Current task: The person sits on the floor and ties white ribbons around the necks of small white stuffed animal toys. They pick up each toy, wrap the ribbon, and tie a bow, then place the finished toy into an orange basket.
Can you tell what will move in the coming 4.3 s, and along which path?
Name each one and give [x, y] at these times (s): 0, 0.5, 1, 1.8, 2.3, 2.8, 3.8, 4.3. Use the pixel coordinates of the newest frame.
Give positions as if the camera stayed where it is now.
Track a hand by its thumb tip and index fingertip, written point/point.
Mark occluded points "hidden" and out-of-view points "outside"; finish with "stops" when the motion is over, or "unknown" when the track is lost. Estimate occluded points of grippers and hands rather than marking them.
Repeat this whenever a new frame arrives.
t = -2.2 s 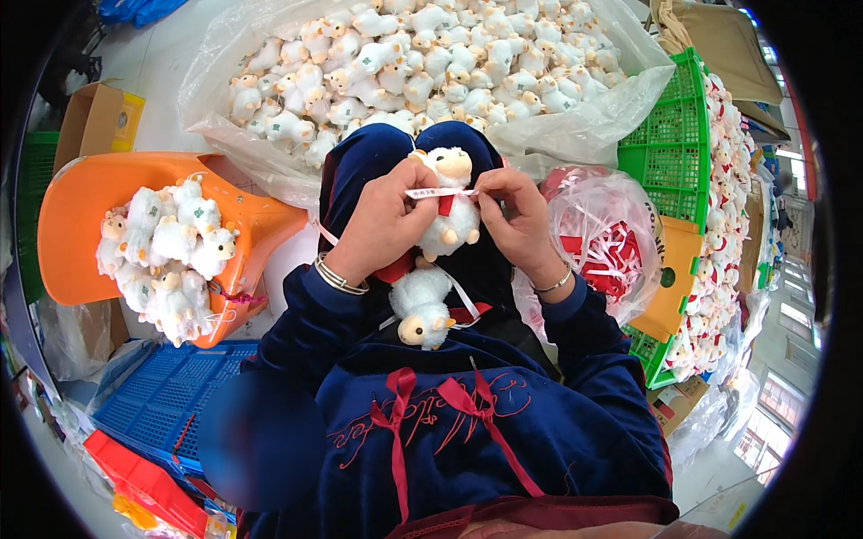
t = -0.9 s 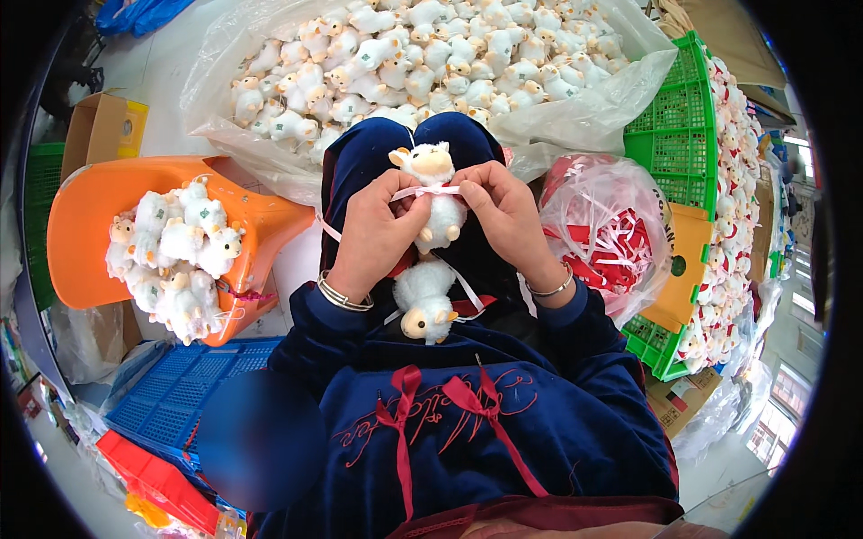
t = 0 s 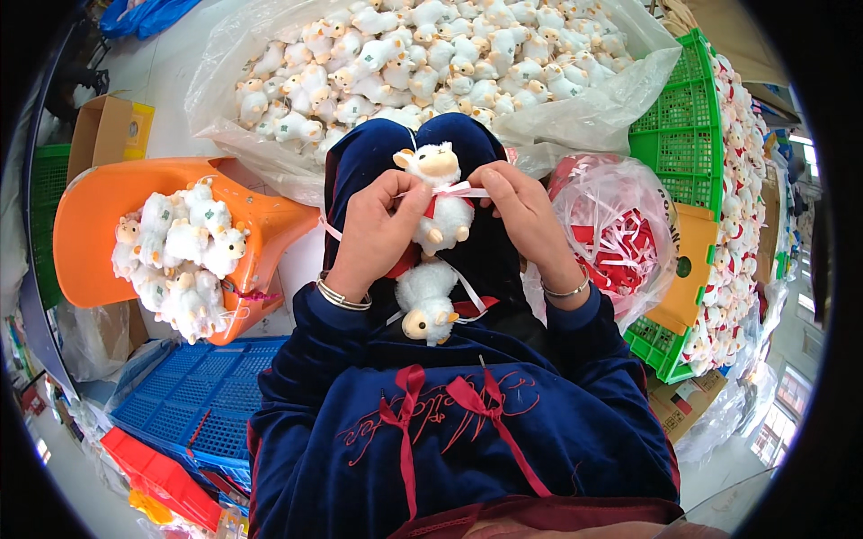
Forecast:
white plush sheep toy: [440, 198] [436, 194] [430, 192] [425, 200] stops
white ribbon with red cape: [446, 191] [442, 190] [432, 195] [427, 205] stops
left hand: [426, 192]/[423, 195] [432, 195]/[421, 195] [434, 225]/[429, 221] [417, 216]/[411, 207] [424, 219]/[418, 214] [411, 204]/[409, 208] stops
right hand: [475, 182]/[476, 187] [453, 191]/[463, 194] [452, 191]/[458, 188] [440, 192]/[444, 191] [436, 204]/[431, 192] [448, 198]/[445, 187] [438, 189]/[443, 193] [442, 187]/[450, 195]

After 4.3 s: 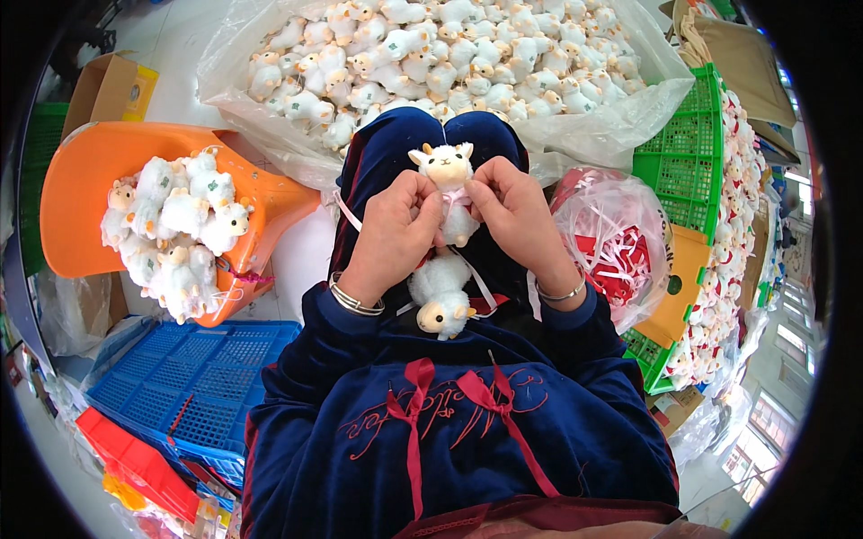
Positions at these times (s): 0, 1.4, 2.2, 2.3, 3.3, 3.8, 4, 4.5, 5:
left hand: [439, 197]/[436, 204] [434, 216]/[427, 222] [425, 194]/[438, 213] [415, 190]/[435, 215] [436, 205]/[431, 205] [442, 208]/[434, 199] [442, 208]/[436, 203] stops
right hand: [468, 184]/[474, 192] [474, 209]/[479, 211] [462, 197]/[465, 196] [463, 195]/[465, 197] [466, 193]/[466, 194] [466, 195]/[468, 193] [467, 198]/[468, 195] [482, 196]/[476, 192] [467, 183]/[470, 209]

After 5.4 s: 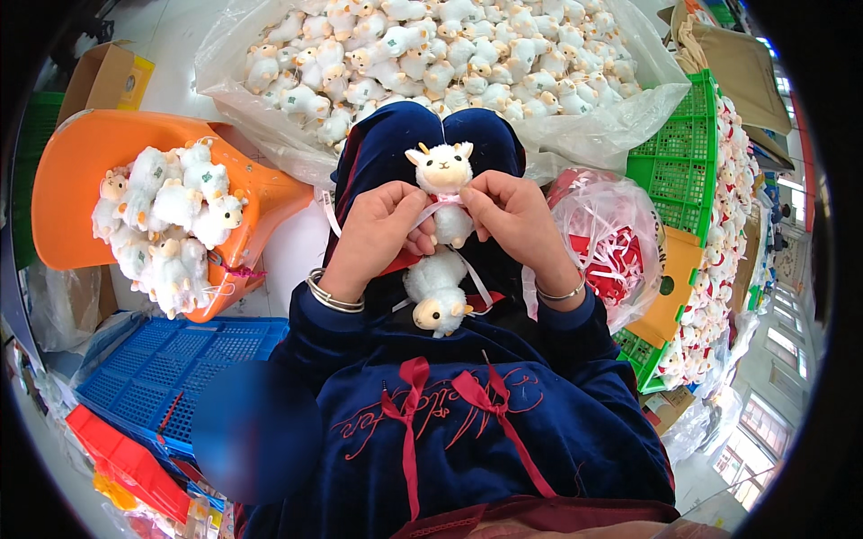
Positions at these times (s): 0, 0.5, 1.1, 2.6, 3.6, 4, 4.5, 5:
left hand: [425, 196]/[429, 207] [414, 225]/[419, 217] [430, 198]/[423, 201] [432, 226]/[432, 208] [451, 193]/[437, 195] [451, 194]/[438, 196] [438, 195]/[436, 201] [439, 196]/[433, 202]
right hand: [461, 193]/[460, 205] [460, 195]/[459, 204] [460, 197]/[460, 202] [462, 198]/[468, 205] [480, 188]/[471, 195] [485, 187]/[476, 183] [473, 195]/[476, 199] [481, 195]/[484, 199]

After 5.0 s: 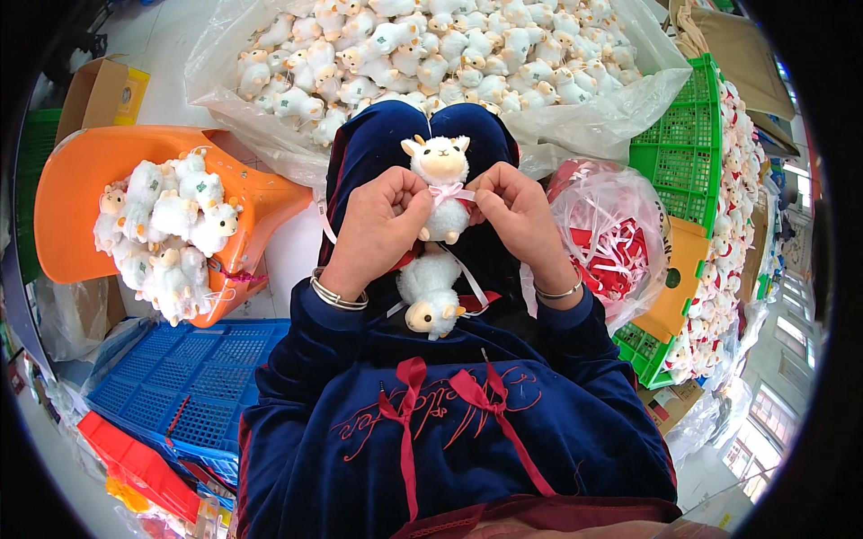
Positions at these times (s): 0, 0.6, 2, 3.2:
right hand: [473, 192]/[476, 197] [461, 200]/[463, 188] [457, 180]/[461, 198] [458, 187]/[456, 201]

